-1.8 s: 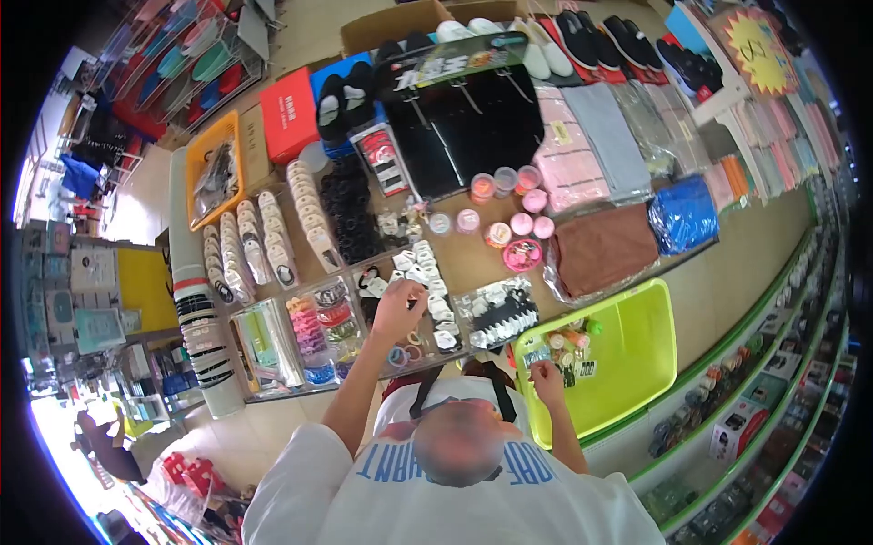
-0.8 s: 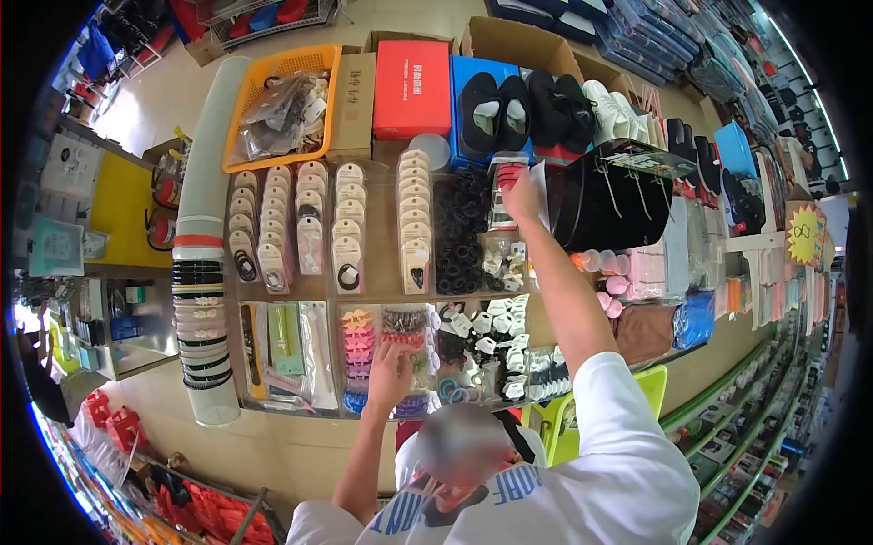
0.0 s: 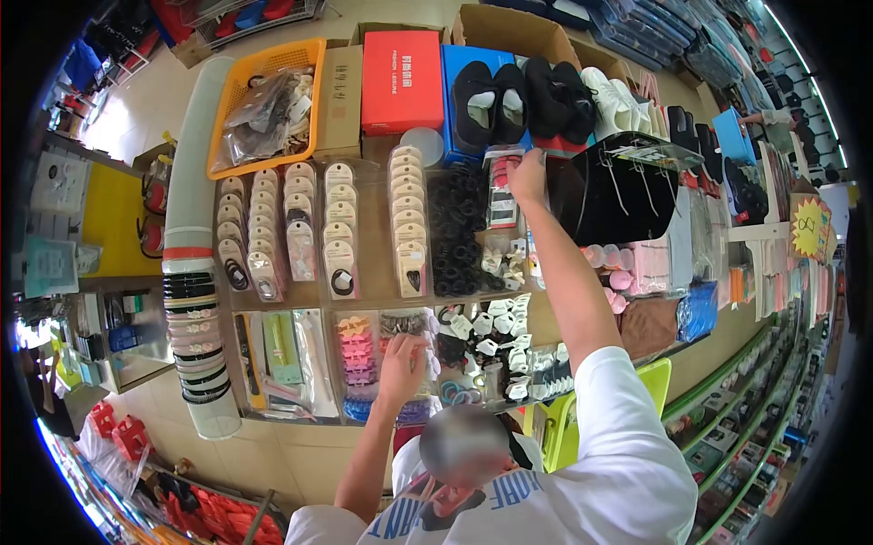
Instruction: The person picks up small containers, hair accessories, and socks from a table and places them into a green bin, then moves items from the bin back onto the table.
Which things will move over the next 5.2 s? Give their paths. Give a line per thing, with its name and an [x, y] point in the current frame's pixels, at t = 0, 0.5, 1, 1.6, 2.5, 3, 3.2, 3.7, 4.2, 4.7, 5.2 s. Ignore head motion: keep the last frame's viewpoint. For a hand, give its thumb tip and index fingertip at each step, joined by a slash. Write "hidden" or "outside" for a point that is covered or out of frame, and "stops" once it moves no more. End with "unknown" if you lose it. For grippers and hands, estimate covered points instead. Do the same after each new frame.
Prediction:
red card of black hairpins: hidden hidden hidden hidden hidden hidden hidden [511, 209] [511, 220] [525, 203] [481, 343]
red card of black hairpins: hidden hidden hidden hidden hidden hidden hidden [509, 219] [509, 233] [532, 227] [571, 448]
left hand: [419, 349]/[424, 345] [416, 356]/[419, 351] [416, 359]/[419, 352] [415, 359]/[420, 353] [413, 362]/[418, 355] [444, 356]/[447, 350] [472, 284]/[476, 279] [514, 199]/[510, 199] [510, 203]/[505, 202] [518, 196]/[514, 188] [494, 324]/[488, 318]
right hand: [508, 161]/[531, 155] [484, 169]/[523, 155] [498, 176]/[520, 160] [507, 176]/[514, 160] [519, 189]/[522, 184] [516, 194]/[513, 189] [515, 197]/[508, 193] [526, 219]/[526, 201] [523, 242]/[527, 215] [547, 250]/[549, 244] [590, 439]/[587, 436]

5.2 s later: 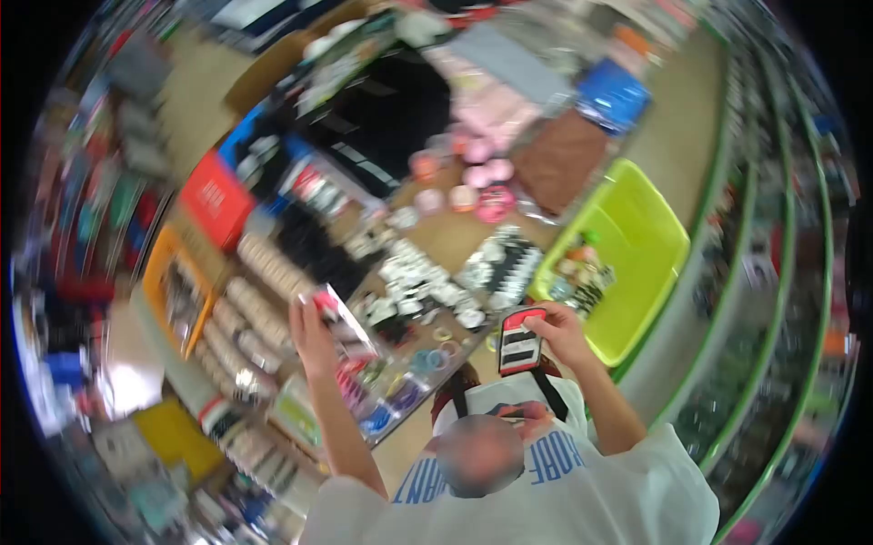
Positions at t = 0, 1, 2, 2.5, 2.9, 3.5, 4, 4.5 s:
red card of black hairpins: [341, 322] [615, 239] [602, 235] stops
red card of black hairpins: [521, 341] [621, 258] stops
left hand: [320, 306]/[321, 304] [617, 232]/[616, 219] [644, 259]/[642, 255] [554, 333]/[551, 325] [574, 350]/[573, 325] [575, 362]/[581, 328] [602, 348]/[585, 330] [603, 350]/[590, 332]
right hand: [529, 320]/[527, 318] [623, 256]/[624, 258] [606, 255]/[610, 259] [582, 328]/[580, 327] [595, 339]/[594, 337] [622, 422]/[618, 425] [670, 372]/[665, 375] [691, 284]/[688, 286]

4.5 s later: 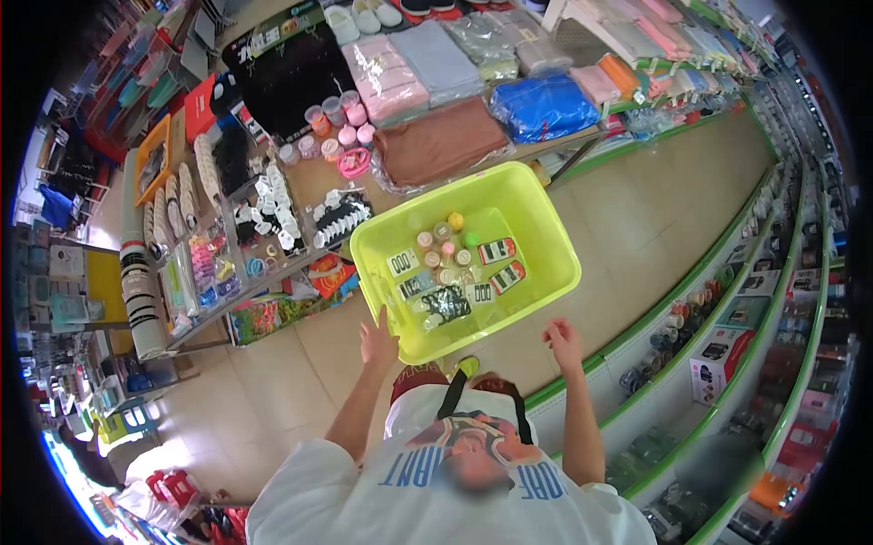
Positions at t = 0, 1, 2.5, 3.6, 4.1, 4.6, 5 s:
clear bag of black hair ties: [445, 305] [444, 304] [459, 297] [345, 198] [345, 192] [346, 209] [347, 207]
left hand: [396, 338]/[383, 307] [424, 301]/[415, 292] [433, 296]/[429, 291] [313, 202]/[310, 185] [312, 185]/[308, 178] [312, 212]/[309, 201] [324, 216]/[312, 202]
right hand: [551, 323]/[548, 325] [448, 304]/[447, 301] [483, 281]/[483, 270] [359, 186]/[371, 190] [355, 175]/[360, 180] [358, 195]/[367, 187] [352, 193]/[364, 178]

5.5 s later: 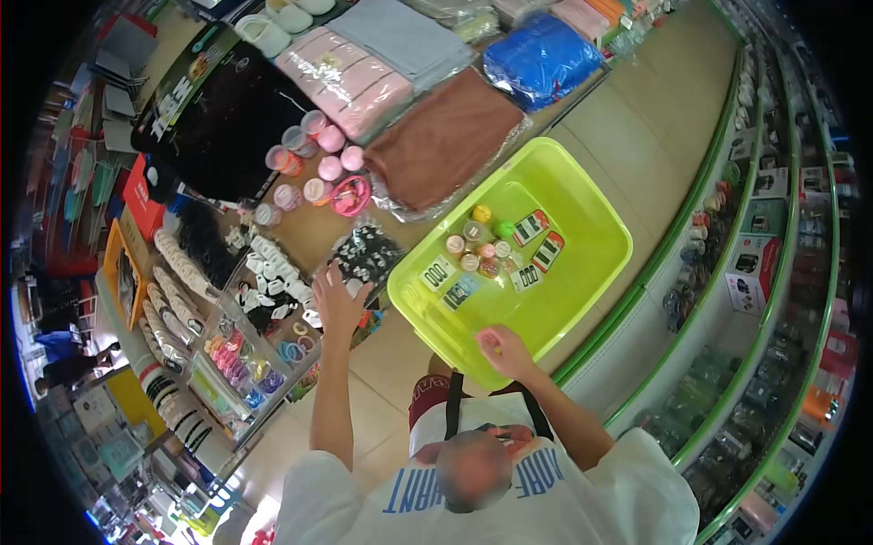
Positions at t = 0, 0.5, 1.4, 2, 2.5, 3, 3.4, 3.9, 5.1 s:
small clear jar of pinkish hair bands: [469, 262] [469, 262] [469, 268] [476, 390] [365, 408] [271, 422] [225, 413] [223, 353] [280, 175]
small white-lidded jar of hair bands: [490, 268] [490, 268] [496, 289] [510, 361] [409, 405] [312, 426] [263, 386] [266, 329] [313, 157]
left hand: [373, 287]/[339, 262] [471, 276]/[457, 268] [481, 280]/[459, 268] [490, 395]/[459, 383] [379, 417]/[357, 401] [286, 427]/[270, 410] [246, 415]/[220, 403] [213, 355]/[227, 333] [292, 187]/[273, 168]
right hand: [480, 340]/[481, 335] [490, 267]/[499, 273] [490, 281]/[500, 283] [511, 355]/[503, 352] [411, 408]/[405, 398] [309, 432]/[307, 418] [267, 412]/[251, 378] [261, 348]/[257, 316] [306, 161]/[304, 153]

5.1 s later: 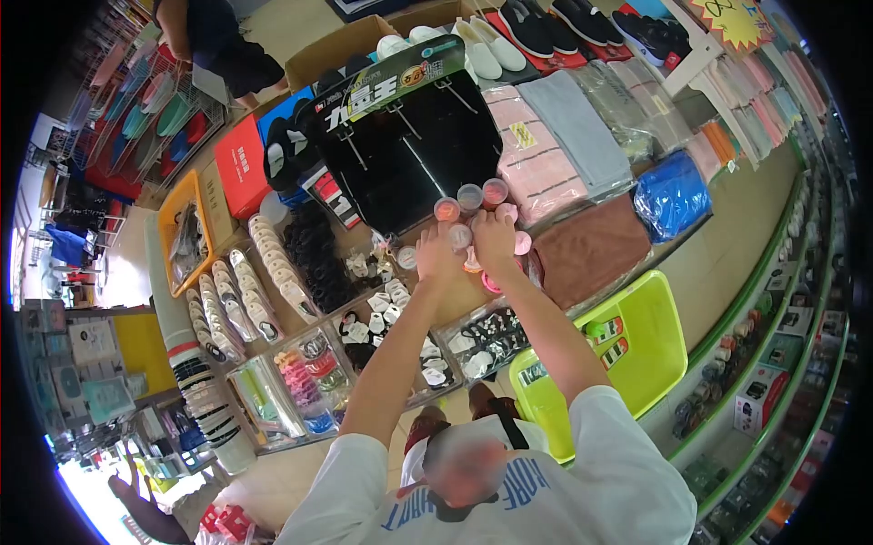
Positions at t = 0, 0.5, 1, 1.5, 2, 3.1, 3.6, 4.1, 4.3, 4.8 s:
left hand: [462, 251]/[450, 224] [467, 248]/[453, 222] [466, 247]/[453, 224] [470, 245]/[451, 224] [470, 245]/[450, 224] [444, 268]/[438, 246] [445, 270]/[440, 246] [479, 405]/[478, 397] [495, 445]/[497, 440] [556, 358]/[556, 347]
right hand: [480, 230]/[482, 222] [478, 241]/[484, 229] [469, 268]/[480, 251] [469, 273]/[480, 254] [469, 276]/[478, 254] [471, 280]/[478, 261] [470, 281]/[480, 260] [508, 419]/[509, 412] [541, 428]/[541, 424] [595, 350]/[594, 351]

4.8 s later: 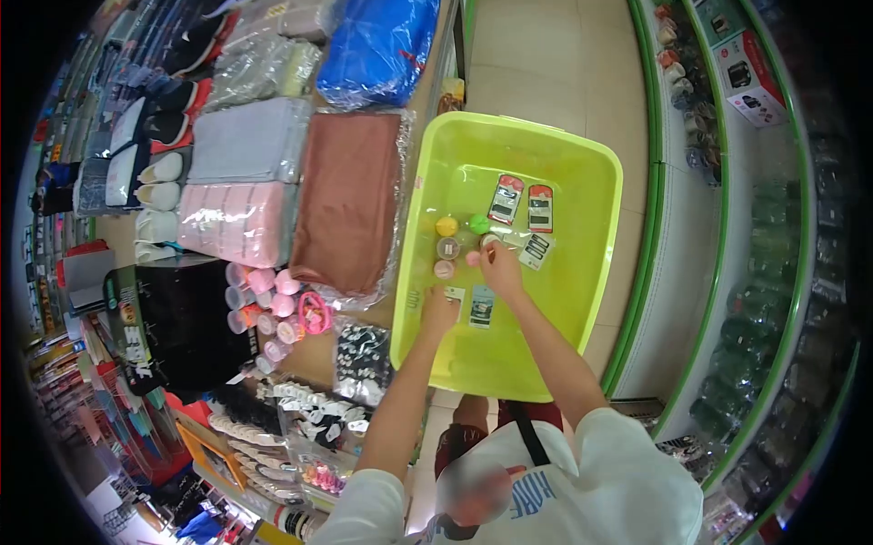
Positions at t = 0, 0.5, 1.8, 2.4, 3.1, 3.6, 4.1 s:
small jar of pink hair bands: [443, 270] [443, 275] [293, 372] stops
small white-lidded jar of hair bands: [490, 244] [487, 235] [301, 363] [299, 355] [313, 379] stops
left hand: [456, 301]/[447, 289] [449, 284]/[445, 278] [301, 377]/[279, 374] [302, 383]/[280, 379] [292, 380]/[274, 374] [300, 397]/[285, 389] [448, 286]/[443, 264]
right hand: [480, 257]/[486, 255] [473, 245]/[491, 216] [304, 381]/[287, 355] [302, 371]/[290, 352] [313, 389]/[298, 376] [349, 401]/[341, 387] [476, 255]/[483, 241]

